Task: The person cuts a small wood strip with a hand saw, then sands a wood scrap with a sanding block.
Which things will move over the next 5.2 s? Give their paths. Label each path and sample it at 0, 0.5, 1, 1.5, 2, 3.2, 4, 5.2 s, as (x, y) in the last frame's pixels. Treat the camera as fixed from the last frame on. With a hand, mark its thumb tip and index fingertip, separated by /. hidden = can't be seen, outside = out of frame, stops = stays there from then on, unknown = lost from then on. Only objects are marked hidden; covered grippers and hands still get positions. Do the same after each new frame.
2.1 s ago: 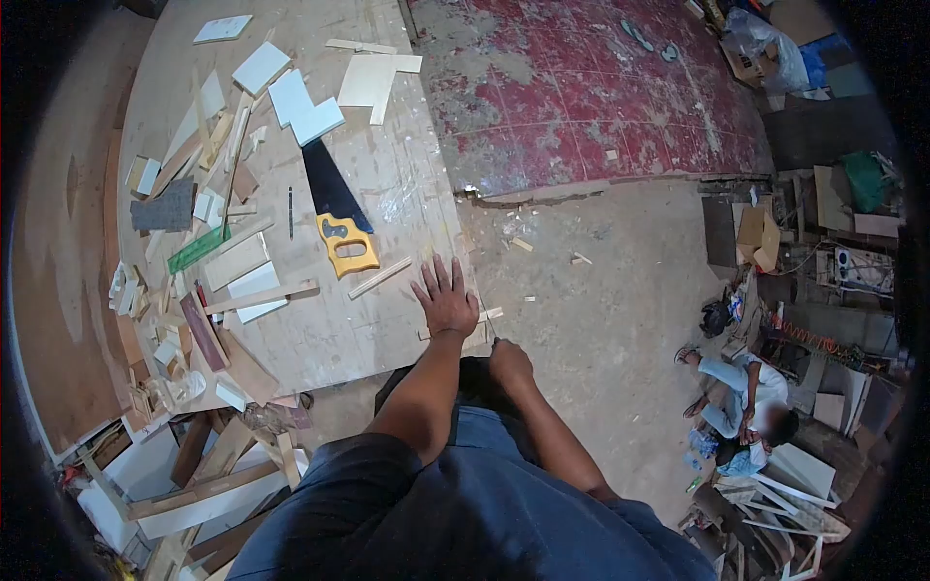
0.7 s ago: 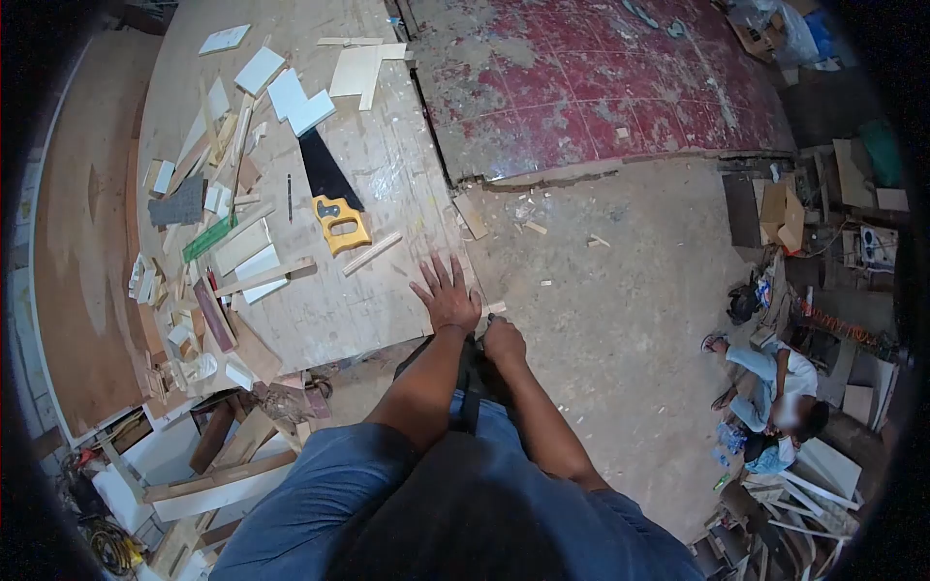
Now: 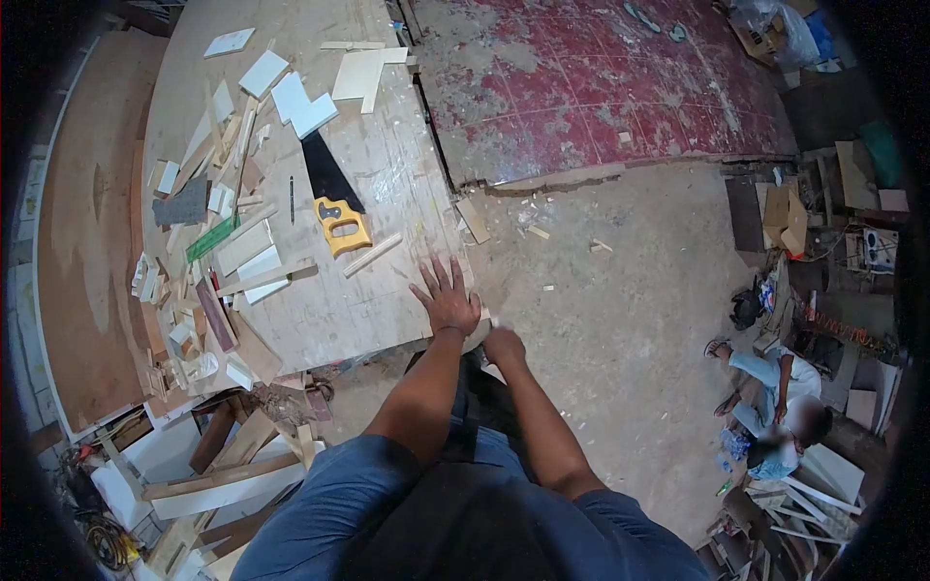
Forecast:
thin black hand saw: (491, 325) (562, 379) (573, 433) (534, 317) (355, 215) (277, 197) stops
small pale wood strip: (462, 322) (459, 322) hidden hidden hidden hidden (335, 312) (334, 320)
small pale wood strip: (373, 254) (373, 254) (373, 254) (373, 254) (373, 254) (393, 282) (411, 289) (375, 303)
white rectangular board: (262, 275) (262, 275) (262, 275) (262, 275) (262, 275) (263, 274) (376, 330) (375, 335)
left hand: (472, 294)/(450, 259) (473, 292)/(452, 259) (485, 311)/(464, 271) (416, 346)/(422, 326) (265, 366)/(256, 355) (264, 302)/(243, 262) (351, 322)/(338, 302) (346, 318)/(344, 318)
right hand: (491, 341)/(493, 339) (558, 402)/(562, 410) (564, 449)/(566, 461) (539, 354)/(549, 354) (350, 270)/(357, 261) (384, 292)/(383, 286) (414, 315)/(411, 297) (398, 313)/(393, 303)

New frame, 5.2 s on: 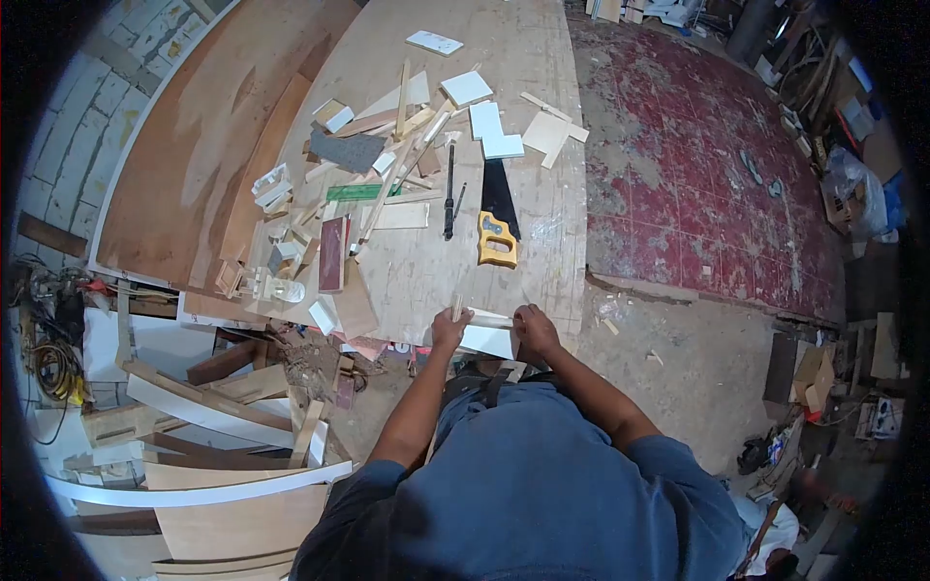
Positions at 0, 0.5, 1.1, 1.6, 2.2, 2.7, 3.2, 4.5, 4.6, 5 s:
small pale wood strip: (458, 311) (456, 313) (458, 302) (462, 313) (458, 298) (459, 297) (466, 299) (479, 350) stops
left hand: (471, 313)/(465, 314) (466, 324)/(461, 313) (471, 315)/(463, 309) (462, 319)/(461, 310) (466, 307)/(459, 311) (466, 311)/(460, 315) (466, 308)/(463, 305) (462, 356)/(470, 344) (458, 344)/(465, 342) (460, 347)/(463, 338)
right hand: (520, 327)/(520, 317) (516, 337)/(521, 327) (521, 329)/(529, 323) (518, 333)/(522, 327) (519, 327)/(529, 322) (520, 326)/(524, 323) (521, 324)/(527, 319) (494, 358)/(496, 350) (502, 360)/(505, 350) (512, 360)/(519, 352)

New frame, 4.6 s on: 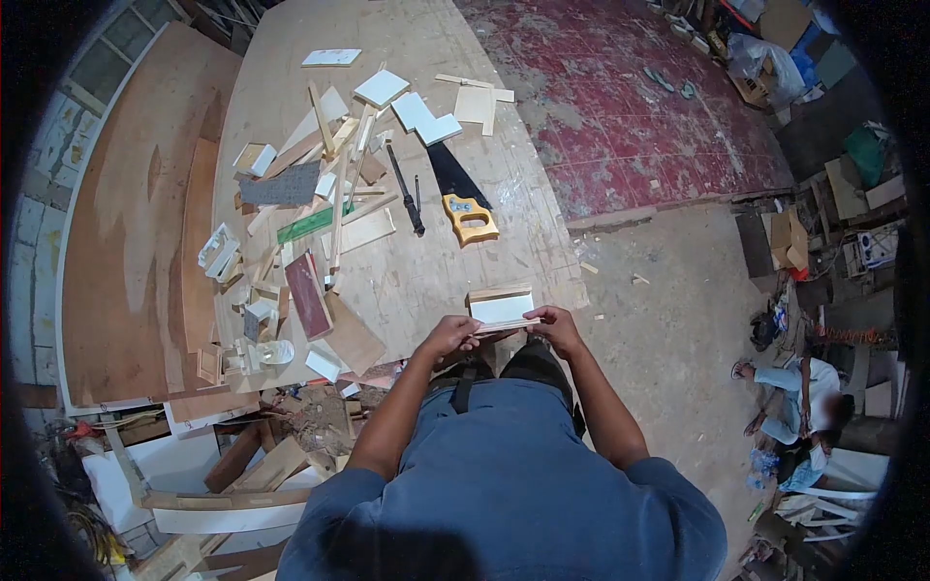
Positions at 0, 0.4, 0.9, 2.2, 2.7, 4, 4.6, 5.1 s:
small pale wood strip: (507, 325) (505, 325) (504, 323) (505, 322) (504, 325) (506, 326) (408, 321) (333, 316)
small pale wood strip: (500, 292) (500, 292) (500, 292) (500, 292) (500, 292) (500, 292) (516, 273) (478, 304)
white rectangular board: (501, 309) (501, 309) (501, 309) (501, 309) (501, 309) (501, 309) (501, 298) (456, 270)
left hand: (480, 329)/(483, 325) (481, 332)/(480, 323) (473, 326)/(469, 319) (475, 327)/(475, 323) (475, 330)/(472, 327) (483, 328)/(467, 309) (502, 318)/(502, 311) (372, 295)/(353, 291)
right hand: (528, 326)/(527, 316) (533, 324)/(537, 314) (533, 320)/(536, 314) (536, 317)/(539, 309) (534, 320)/(538, 315) (533, 319)/(543, 303) (529, 287)/(533, 280) (472, 290)/(474, 299)

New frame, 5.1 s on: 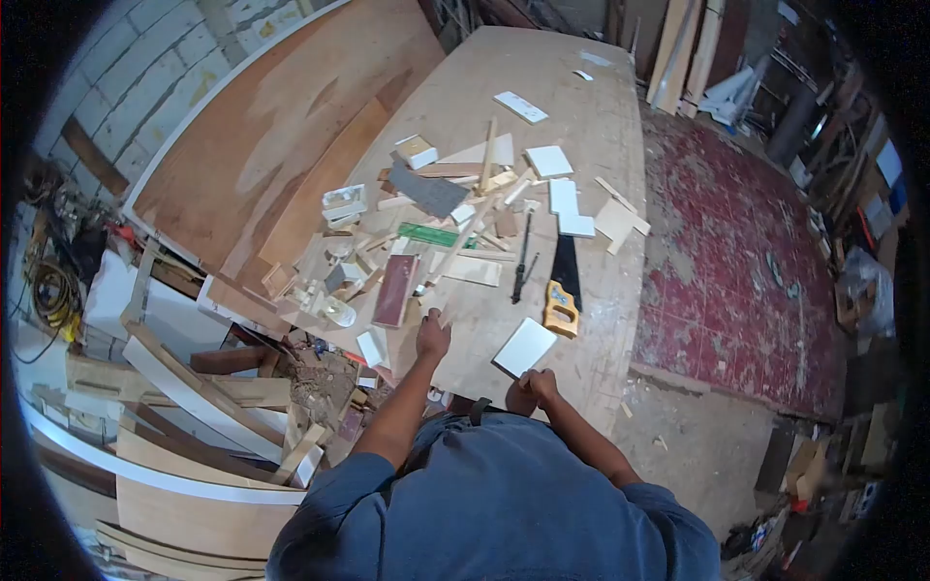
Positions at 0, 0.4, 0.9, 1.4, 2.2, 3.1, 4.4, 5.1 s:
small pale wood strip: (410, 320) (373, 289) (387, 291) (465, 311) (544, 363) (531, 358) stops
small pale wood strip: (525, 383) (508, 309) (541, 375) (576, 363) (623, 397) (599, 374) (604, 365) (599, 358)
white rectangular board: (525, 347) (515, 294) stops
maroon sanding block: (395, 290) (395, 290) (398, 284) (483, 301) (596, 383) (596, 374) (599, 361) (601, 353)
left hand: (450, 324)/(437, 311) (391, 303)/(359, 290) (407, 310)/(377, 295) (483, 341)/(452, 309) (558, 375)/(546, 363) (571, 413)/(596, 360) (590, 343)/(584, 321) (592, 339)/(590, 316)
right hand: (527, 370)/(524, 378) (491, 324)/(499, 324) (529, 383)/(534, 384) (557, 384)/(565, 375) (616, 408)/(621, 401) (593, 380)/(600, 388) (601, 369)/(608, 374) (598, 361)/(604, 367)

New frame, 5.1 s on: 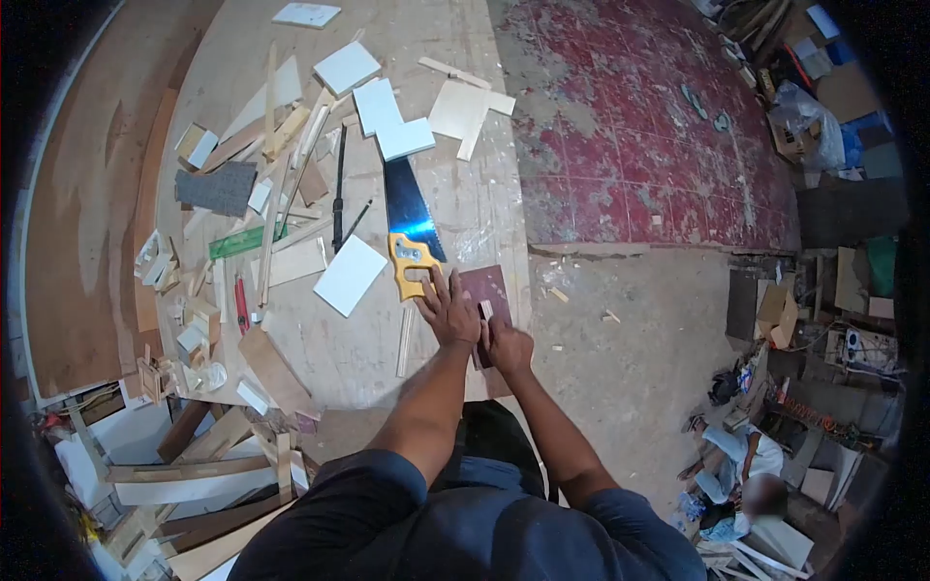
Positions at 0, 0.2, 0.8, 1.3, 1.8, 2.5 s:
small pale wood strip: (485, 320) (498, 347) (491, 304) (490, 319) (496, 330) (479, 274)
right hand: (484, 326)/(496, 329) (495, 351)/(507, 355) (489, 310)/(500, 317) (489, 325)/(499, 329) (493, 333)/(504, 338) (479, 271)/(490, 275)

